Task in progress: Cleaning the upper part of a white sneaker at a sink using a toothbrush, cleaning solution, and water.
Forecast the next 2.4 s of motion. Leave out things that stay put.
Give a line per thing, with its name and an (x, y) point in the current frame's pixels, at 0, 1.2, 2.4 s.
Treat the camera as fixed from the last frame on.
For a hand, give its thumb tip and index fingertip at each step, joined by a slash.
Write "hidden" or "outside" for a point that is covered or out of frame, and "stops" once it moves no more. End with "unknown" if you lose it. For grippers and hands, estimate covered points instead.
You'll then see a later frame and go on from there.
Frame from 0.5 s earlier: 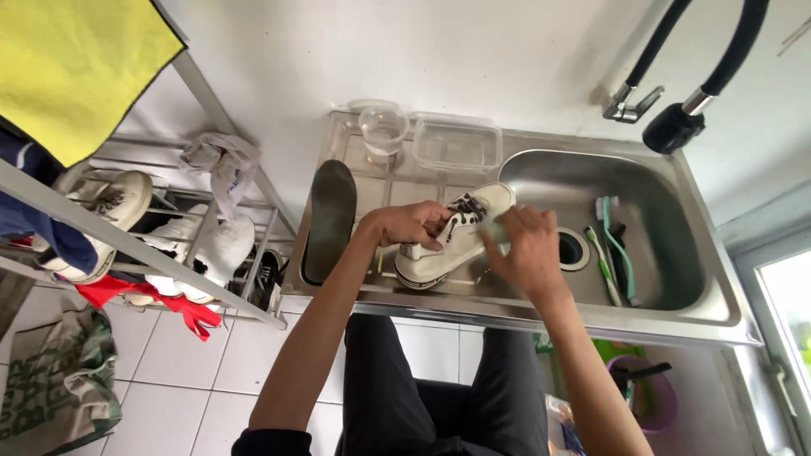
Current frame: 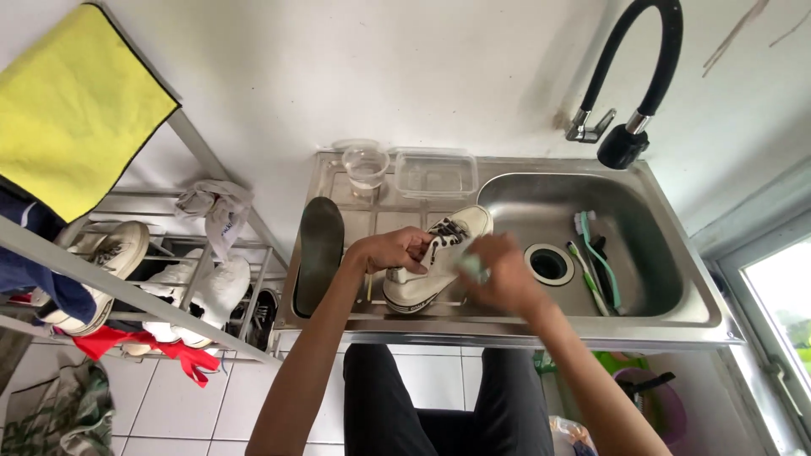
pale green brush: (471, 266) (457, 269) (463, 247)
right hand: (454, 270)/(465, 260) (448, 286)/(455, 260) (449, 243)/(465, 246)

